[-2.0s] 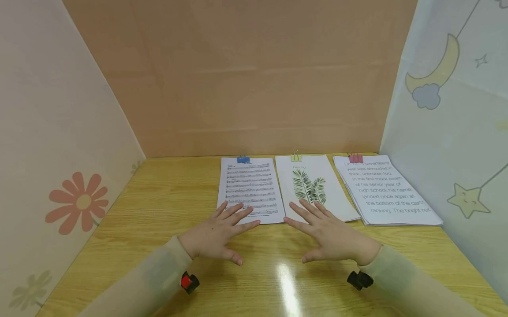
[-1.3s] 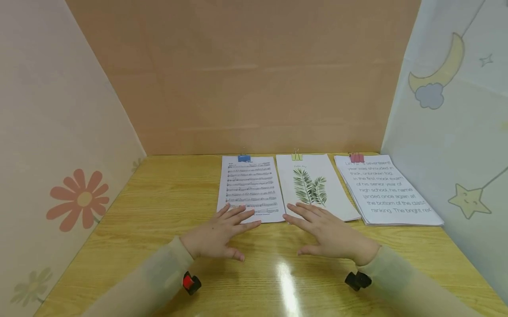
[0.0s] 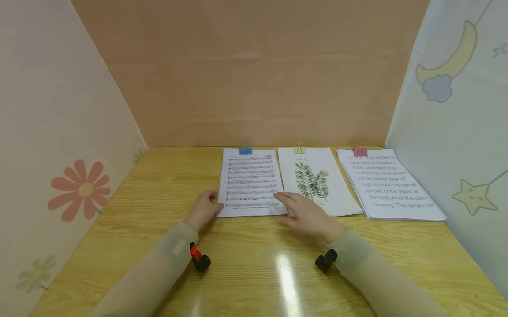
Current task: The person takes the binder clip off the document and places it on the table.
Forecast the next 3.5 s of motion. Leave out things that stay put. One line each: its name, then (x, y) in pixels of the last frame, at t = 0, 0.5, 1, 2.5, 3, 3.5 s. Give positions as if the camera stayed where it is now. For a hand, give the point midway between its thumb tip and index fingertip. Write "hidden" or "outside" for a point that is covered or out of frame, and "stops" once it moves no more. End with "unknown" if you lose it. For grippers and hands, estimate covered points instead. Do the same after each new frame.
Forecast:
sheet music paper stack: (252, 180) (252, 183) (246, 196) (244, 229) stops
blue binder clip: (246, 151) (246, 152) (241, 161) (239, 185) stops
left hand: (224, 200) (229, 209) (219, 226) (214, 275) stops
right hand: (280, 210) (278, 205) (279, 198) (270, 183) (270, 188) (268, 180)

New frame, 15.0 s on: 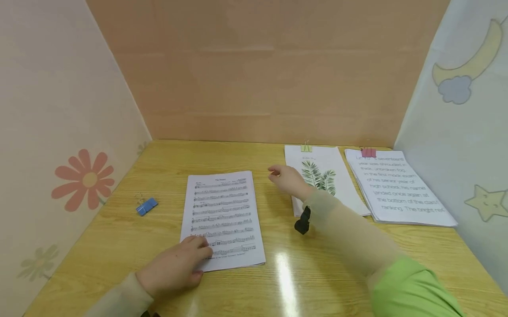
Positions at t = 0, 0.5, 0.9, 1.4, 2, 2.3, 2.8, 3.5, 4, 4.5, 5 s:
sheet music paper stack: (222, 217) (209, 204) (200, 196) (191, 189) (191, 191) (191, 190) (188, 186) (184, 183) stops
leaf print paper stack: (323, 179) (323, 179) (321, 182) (319, 182) (319, 193) (307, 200) (300, 220) (289, 243) (284, 254) (282, 258) (283, 258)
yellow binder clip: (306, 148) (306, 148) (306, 148) (307, 149) (309, 158) (301, 164) (287, 178) (279, 193) (274, 200) (270, 205) (270, 204)
left hand: (208, 270) (198, 250) (190, 240) (183, 230) (184, 230) (184, 228) (177, 224) (163, 217) (193, 204) (252, 207) (255, 204)
right hand: (272, 173) (328, 162) (346, 162) (345, 165) (341, 182) (331, 190) (322, 204) (315, 228) (310, 236) (308, 241) (308, 242)

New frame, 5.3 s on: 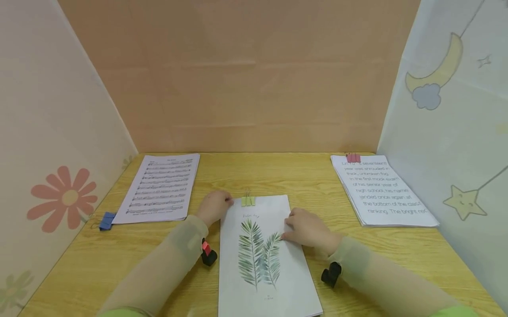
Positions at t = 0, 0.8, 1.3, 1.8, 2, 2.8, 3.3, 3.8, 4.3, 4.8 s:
leaf print paper stack: (261, 253) (267, 250) (268, 249) (270, 244) (271, 243) (272, 243) (271, 242) (269, 241) (264, 239) (255, 234)
yellow binder clip: (248, 201) (256, 194) (255, 190) (260, 187) (263, 186) (264, 185) (263, 185) (269, 181) (278, 176) (293, 174)
left hand: (236, 205) (241, 196) (240, 193) (245, 188) (247, 187) (248, 186) (246, 186) (244, 185) (237, 183) (227, 180)
right hand: (290, 237) (282, 211) (274, 190) (267, 176) (264, 173) (262, 176) (261, 174) (267, 170) (277, 165) (294, 164)

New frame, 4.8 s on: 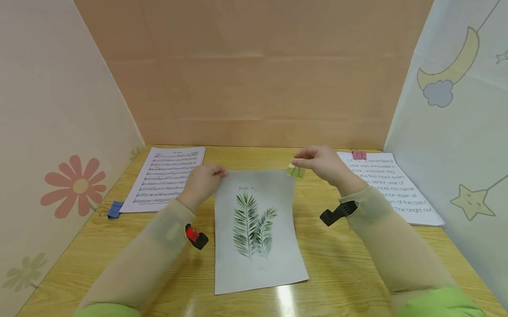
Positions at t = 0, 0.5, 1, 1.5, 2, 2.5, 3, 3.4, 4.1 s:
leaf print paper stack: (256, 228) (251, 225) (249, 218) (247, 214) stops
yellow binder clip: (296, 171) (307, 180) (305, 197) (299, 212) (296, 216) (295, 216) (296, 214) (296, 214) hidden
right hand: (298, 161) (309, 171) (305, 190) (299, 204) (296, 208) (296, 209) (297, 207) (298, 207) (280, 217)

